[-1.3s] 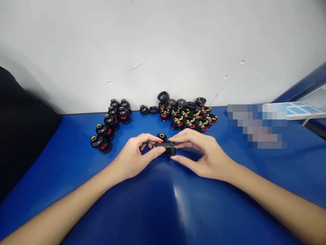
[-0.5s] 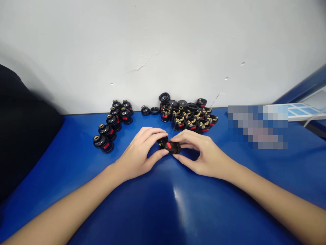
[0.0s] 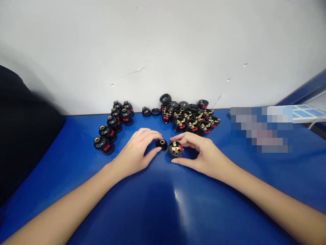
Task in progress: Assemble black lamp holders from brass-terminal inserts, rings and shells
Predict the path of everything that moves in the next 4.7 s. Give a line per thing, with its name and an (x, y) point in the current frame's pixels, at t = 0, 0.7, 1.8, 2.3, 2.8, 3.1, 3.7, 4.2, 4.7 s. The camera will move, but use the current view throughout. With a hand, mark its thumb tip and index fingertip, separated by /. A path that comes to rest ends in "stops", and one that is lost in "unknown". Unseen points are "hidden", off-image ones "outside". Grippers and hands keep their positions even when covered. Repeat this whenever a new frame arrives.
left hand: (160, 148)/(164, 140) (156, 146)/(159, 136) (166, 139)/(157, 149) (162, 145)/(162, 141) (162, 145)/(163, 148) (166, 151)/(166, 141) (167, 155)/(167, 142) (167, 158)/(167, 140) (167, 159)/(168, 144)
right hand: (172, 161)/(181, 152) (175, 159)/(172, 148) (177, 155)/(171, 144) (175, 155)/(171, 140) (176, 156)/(171, 141) (176, 154)/(172, 140) (176, 158)/(173, 144) stops

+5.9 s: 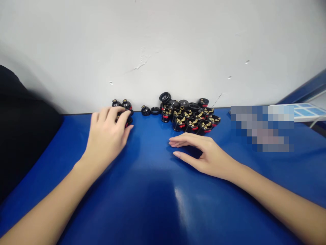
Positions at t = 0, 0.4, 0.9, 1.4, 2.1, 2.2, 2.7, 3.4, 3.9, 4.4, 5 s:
black lamp holder body with red switch and ring: (128, 122) (122, 125) stops
black brass-terminal lamp holder body with red switch: (179, 123) (179, 123) (177, 123) (169, 133) (162, 150) stops
black domed cap with brass collar: (146, 110) (146, 110) (146, 110) (146, 110) (146, 110) (146, 110) (146, 109) (144, 142) (139, 136) stops
black threaded plastic ring: (155, 110) (155, 110) (155, 110) (155, 110) (155, 110) (155, 110) (155, 110) (155, 110) (157, 111) (171, 144) (175, 146)
left hand: (132, 125)/(133, 114) (153, 151)/(152, 132) (153, 150)/(152, 133) (155, 153)/(151, 132) (146, 129)/(147, 121) (144, 120)/(145, 114) (143, 108)/(145, 108) (148, 135)/(148, 134) (153, 112)/(153, 114) (152, 129)/(160, 125) (161, 157)/(171, 144)
right hand: (176, 154)/(169, 142) (176, 155)/(167, 146) (180, 139)/(176, 122) (176, 146)/(167, 129) (181, 149)/(166, 140) (181, 149)/(167, 139) (181, 150)/(167, 140) (180, 152)/(167, 144) (180, 153)/(166, 146) (179, 148)/(168, 138) (180, 151)/(181, 153)

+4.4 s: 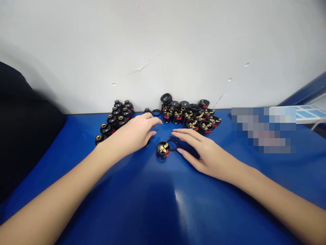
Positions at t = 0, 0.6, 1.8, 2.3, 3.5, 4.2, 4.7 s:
black threaded plastic ring: (172, 144) (176, 146) (177, 144) (177, 148) stops
left hand: (154, 130)/(162, 126) (162, 157)/(172, 144) (170, 151)/(166, 139) (170, 155)/(167, 143) (168, 141)/(168, 141) (168, 156)/(167, 140) (165, 152)/(165, 136)
right hand: (181, 149)/(169, 138) (181, 152)/(182, 153) (178, 155)/(175, 138) (178, 157)/(175, 143) (177, 156)/(175, 141) (179, 152)/(175, 141) (179, 155)/(176, 141)

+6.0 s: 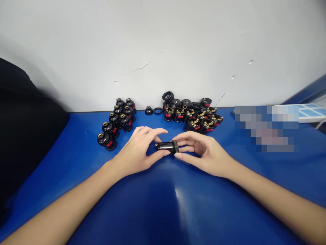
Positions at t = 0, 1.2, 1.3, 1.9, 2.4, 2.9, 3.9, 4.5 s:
left hand: (166, 151)/(168, 133) (166, 154)/(165, 140) (167, 157)/(166, 140) (168, 152)/(162, 139) (169, 155)/(163, 141) (169, 154)/(165, 142) (167, 151)/(164, 146) (171, 162)/(165, 144)

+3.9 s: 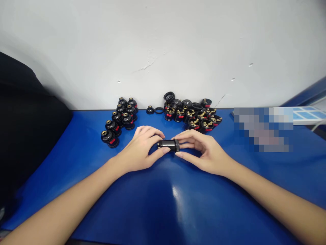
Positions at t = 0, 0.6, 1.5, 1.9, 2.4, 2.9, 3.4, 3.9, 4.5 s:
left hand: (168, 149)/(165, 145) (172, 159)/(166, 143) (173, 164)/(168, 143) (173, 160)/(167, 142) (171, 152)/(165, 143) (170, 153)/(167, 146) (171, 155)/(169, 145) (168, 151)/(169, 143) (172, 157)/(166, 142)

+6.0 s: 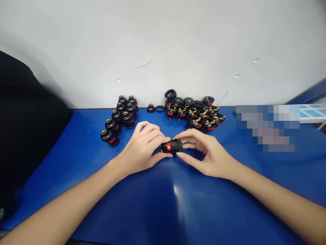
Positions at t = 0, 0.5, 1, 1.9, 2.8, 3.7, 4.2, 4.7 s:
black brass-terminal lamp holder body with red switch: (171, 146) (172, 142) (173, 140) (171, 144) (173, 140) stops
black domed cap with brass collar: hidden (147, 138) (162, 139) (160, 144) (161, 140) stops
left hand: (173, 153)/(171, 143) (153, 145)/(153, 137) (165, 134)/(163, 131) (170, 131)/(166, 143) (170, 149)/(168, 129) (169, 150)/(169, 129) (170, 150)/(169, 131) (171, 152)/(173, 133)
right hand: (178, 155)/(175, 140) (179, 150)/(175, 138) (180, 149)/(175, 136) (183, 148)/(176, 145) (180, 150)/(175, 136) stops

